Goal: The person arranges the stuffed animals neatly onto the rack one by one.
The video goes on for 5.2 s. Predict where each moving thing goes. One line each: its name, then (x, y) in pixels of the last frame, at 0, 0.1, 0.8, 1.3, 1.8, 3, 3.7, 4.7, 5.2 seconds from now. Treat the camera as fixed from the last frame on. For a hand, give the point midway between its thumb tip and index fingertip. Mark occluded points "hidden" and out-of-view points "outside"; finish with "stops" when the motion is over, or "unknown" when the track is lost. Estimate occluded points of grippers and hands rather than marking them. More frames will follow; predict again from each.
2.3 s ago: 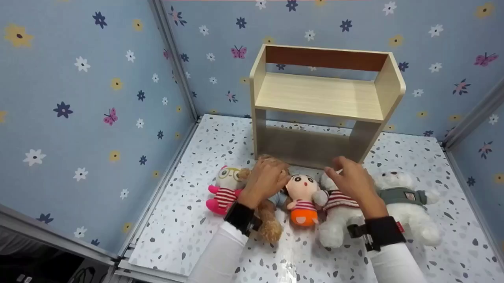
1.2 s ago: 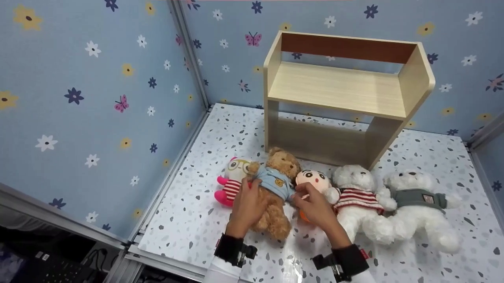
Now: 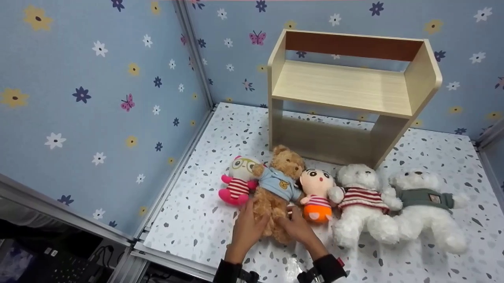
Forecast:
brown teddy bear in blue hoodie: (278, 187) (278, 187) (277, 189) (275, 190) (273, 192) (273, 197) (273, 199) stops

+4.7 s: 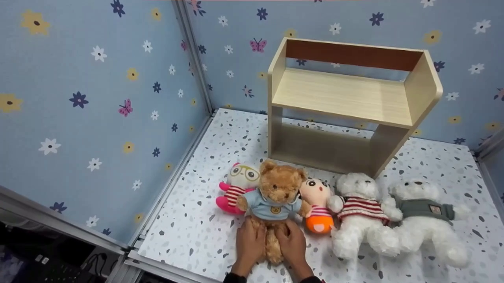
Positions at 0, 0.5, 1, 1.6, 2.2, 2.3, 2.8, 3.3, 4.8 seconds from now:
brown teddy bear in blue hoodie: (274, 210) (275, 211) (276, 211) (282, 198) (294, 188) (297, 187) (311, 176) (326, 158) (348, 86)
left hand: (252, 218) (253, 217) (251, 216) (258, 204) (270, 192) (272, 191) (283, 181) (295, 161) (319, 96)
right hand: (275, 225) (275, 224) (274, 222) (278, 211) (291, 201) (293, 198) (304, 191) (320, 176) (347, 108)

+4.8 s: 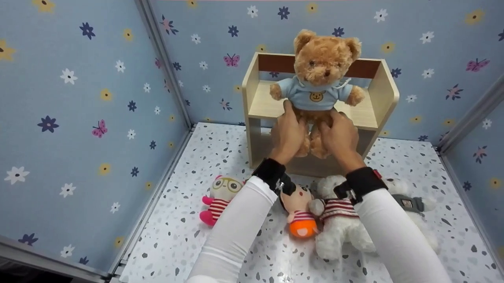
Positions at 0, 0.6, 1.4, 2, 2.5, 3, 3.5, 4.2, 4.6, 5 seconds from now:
brown teddy bear in blue hoodie: (317, 95) (323, 84) (320, 82) stops
left hand: (291, 105) (300, 100) (300, 97) (298, 93) (300, 94) (303, 97) (285, 126) (263, 214) (273, 237) (278, 240)
right hand: (318, 115) (325, 105) (324, 102) (323, 102) (322, 100) (327, 91) (344, 114) (286, 203) (276, 239) (287, 252)

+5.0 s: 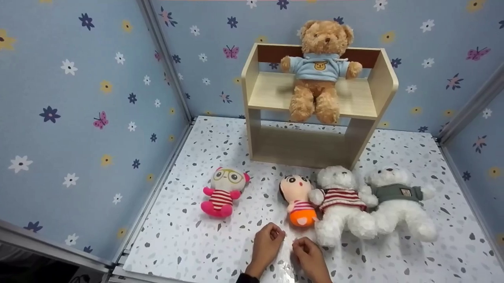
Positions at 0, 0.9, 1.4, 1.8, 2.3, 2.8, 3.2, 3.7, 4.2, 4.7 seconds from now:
left hand: (278, 229) (280, 231) (282, 228) (280, 214) (281, 205) (287, 206) (287, 209) (287, 212) (285, 215) (284, 216)
right hand: (287, 241) (307, 232) (309, 223) (290, 214) (297, 207) (300, 207) (299, 206) (299, 208) (296, 211) (294, 212)

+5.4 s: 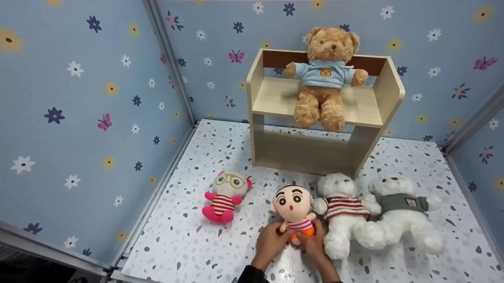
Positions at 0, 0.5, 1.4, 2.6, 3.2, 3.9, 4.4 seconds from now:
Shin-chan doll with orange shorts: (295, 213) (294, 214) (292, 216) (304, 193) (326, 173) (346, 166) (355, 157)
left hand: (285, 227) (287, 227) (285, 228) (289, 198) (309, 181) (322, 173) (325, 170)
right hand: (295, 222) (295, 222) (293, 223) (298, 201) (323, 187) (334, 169) (344, 155)

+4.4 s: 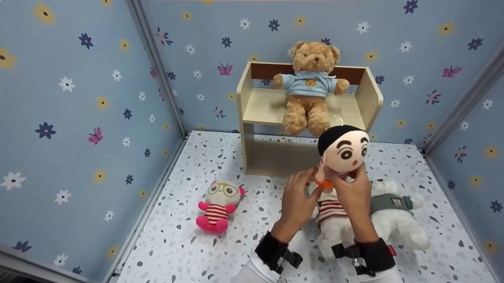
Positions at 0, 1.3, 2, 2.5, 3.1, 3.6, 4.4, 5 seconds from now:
Shin-chan doll with orange shorts: (341, 160) (358, 100) (354, 95) stops
left hand: (315, 174) (282, 230) (282, 230) (283, 230) (282, 231) (282, 232) (260, 224) (218, 200)
right hand: (331, 159) (351, 97) (345, 100) (347, 103) (334, 138) (295, 181) (268, 224) (255, 231)

